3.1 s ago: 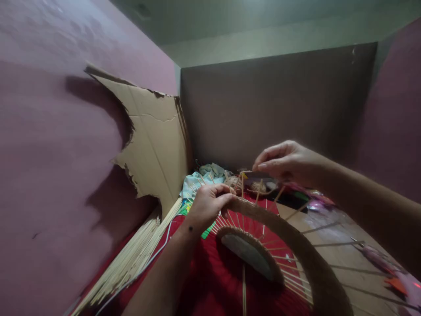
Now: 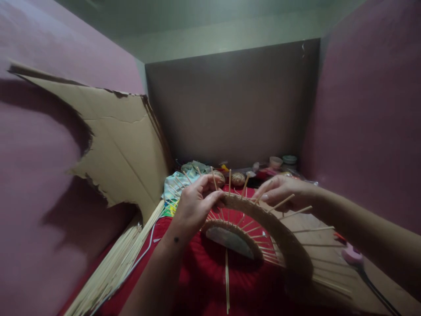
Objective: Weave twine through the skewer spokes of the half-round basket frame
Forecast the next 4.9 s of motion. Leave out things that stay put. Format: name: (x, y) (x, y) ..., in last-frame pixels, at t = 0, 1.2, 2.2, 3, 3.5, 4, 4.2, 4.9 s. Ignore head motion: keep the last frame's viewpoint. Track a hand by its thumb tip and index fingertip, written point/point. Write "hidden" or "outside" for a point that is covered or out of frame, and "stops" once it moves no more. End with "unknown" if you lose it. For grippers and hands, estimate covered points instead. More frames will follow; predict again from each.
half-round woven basket frame with skewer spokes: (239, 226) (247, 227) (248, 230) (249, 228) (259, 227) (253, 224) (254, 226) (256, 228)
strand of tan twine: (249, 198) (269, 190) (281, 191) (267, 200) (272, 201) (271, 184) (269, 183) (275, 186)
left hand: (223, 193)/(223, 182) (242, 195)/(245, 173) (242, 197)/(241, 172) (242, 201)/(241, 175) (260, 211)/(275, 189) (269, 207)/(272, 212) stops
right hand: (262, 199)/(255, 203) (285, 186)/(288, 191) (297, 193)/(297, 195) (285, 215)/(276, 215) (283, 217)/(274, 216) (292, 219)/(285, 220) (302, 218)/(299, 219) (317, 226)/(318, 227)

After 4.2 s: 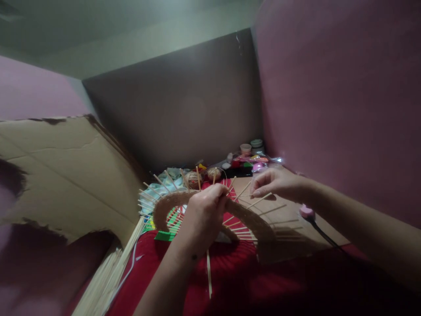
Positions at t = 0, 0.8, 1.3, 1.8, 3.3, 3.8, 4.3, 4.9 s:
half-round woven basket frame with skewer spokes: (213, 217) (214, 218) (215, 216) (213, 213) (207, 202) (205, 201) (202, 198) (208, 196)
strand of tan twine: (225, 174) (231, 175) (233, 180) hidden (240, 174) (246, 171) (245, 173) (234, 175)
left hand: (225, 196)/(228, 201) (227, 195)/(229, 199) (228, 197)/(231, 179) (242, 210)/(252, 205) (233, 184)/(233, 188) (228, 180)/(229, 185) (226, 178)/(227, 181) (224, 177)/(223, 179)
right hand: (254, 197)/(254, 198) (266, 199)/(269, 200) (258, 213)/(249, 212) unknown

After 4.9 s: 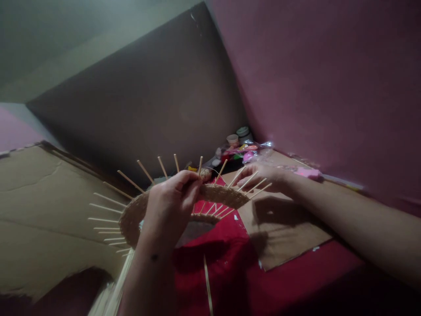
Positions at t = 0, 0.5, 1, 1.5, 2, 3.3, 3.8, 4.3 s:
half-round woven basket frame with skewer spokes: (183, 211) (169, 202) (175, 201) (179, 194) (173, 196) (177, 200) (175, 199) (173, 199)
strand of tan twine: (217, 175) (205, 169) (207, 169) (227, 178) (229, 179) (236, 173) (235, 174) (234, 190)
left hand: (199, 183)/(200, 185) (176, 179)/(177, 175) (192, 185)/(196, 174) (222, 189)/(229, 188) (217, 185)/(220, 178) (219, 190)/(217, 190) (217, 189)/(216, 190) (214, 187)/(217, 178)
right hand: (240, 189)/(234, 186) (238, 193)/(220, 181) (226, 188)/(231, 199) (225, 185)/(235, 197) (234, 186)/(228, 184) (247, 165)/(253, 167) (248, 166)/(256, 169) (236, 195)/(236, 197)

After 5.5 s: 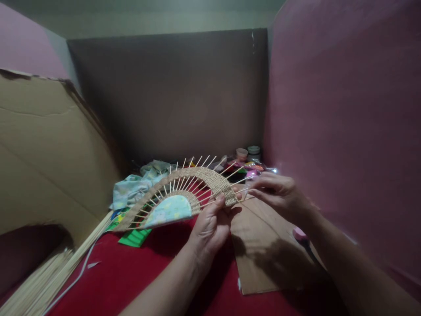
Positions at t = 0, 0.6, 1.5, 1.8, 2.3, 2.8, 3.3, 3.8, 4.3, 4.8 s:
strand of tan twine: (243, 193) (242, 198) (241, 195) (246, 185) (248, 184) (247, 186) (242, 194) (243, 202) (244, 205) (236, 179)
left hand: (227, 194)/(231, 190) (225, 194)/(229, 191) (227, 199)/(233, 194) (228, 201)/(232, 196) (227, 201)/(227, 201) (228, 201)/(226, 202) (230, 202)/(235, 199) (229, 202)/(234, 197) (230, 204)/(234, 198) (233, 207)/(237, 202)
right hand: (251, 191)/(250, 194) (244, 194)/(247, 196) (242, 192)/(240, 193) (249, 184)/(247, 186) (263, 178)/(259, 177) (263, 179)/(260, 179) (235, 200)/(236, 199) (229, 207)/(230, 210) (235, 203)/(235, 203) (241, 179)/(241, 177)

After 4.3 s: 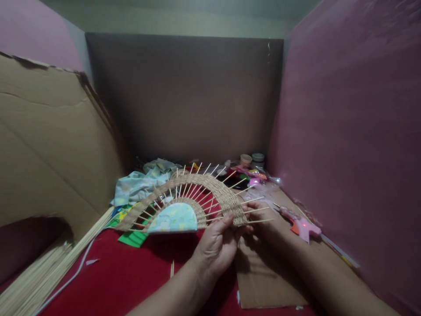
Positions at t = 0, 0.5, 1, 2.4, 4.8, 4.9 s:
half-round woven basket frame with skewer spokes: (182, 197) (183, 199) (183, 199) (182, 196) (208, 221) (207, 221)
strand of tan twine: (247, 214) (241, 188) (239, 184) (241, 203) hidden (235, 178)
left hand: (235, 213)/(239, 208) (238, 217)/(242, 212) (239, 219)/(244, 213) (236, 212)/(242, 226) unknown
right hand: (239, 211)/(238, 211) (248, 189)/(247, 185) (248, 180)/(245, 176) (242, 209)/(234, 213) (255, 193)/(247, 189) (251, 193)/(244, 189)

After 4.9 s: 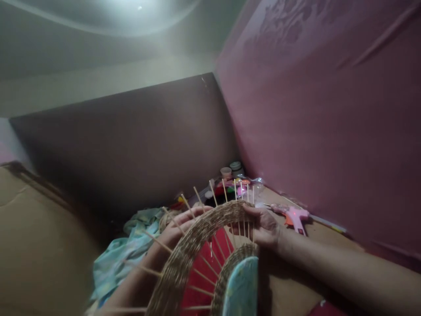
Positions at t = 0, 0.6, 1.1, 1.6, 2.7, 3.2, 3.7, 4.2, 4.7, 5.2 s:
half-round woven basket frame with skewer spokes: (210, 261) (206, 269) (207, 270) (208, 268) (211, 270) (212, 266) (211, 269) (209, 272) (204, 272) (200, 277)
strand of tan twine: (218, 205) (217, 209) (222, 209) (222, 207) (210, 208) (225, 193) (208, 213) (206, 195) (194, 218) (187, 233)
left hand: (203, 217)/(212, 211) (204, 213)/(210, 208) (207, 214)/(212, 211) (209, 211)/(213, 208) (205, 206)/(205, 206) (224, 182)/(221, 186) (194, 217)/(194, 223) (186, 187)/(184, 190) (170, 225)/(168, 231) (168, 242)/(182, 239)
right hand: (241, 208)/(233, 207) (237, 212)/(233, 207) (248, 212)/(246, 203) (249, 215)/(247, 206) (225, 210)/(227, 214) (226, 209)/(228, 212) (227, 210)/(228, 214) (227, 209)/(233, 215) (230, 210)/(230, 214) (229, 210)/(230, 215)

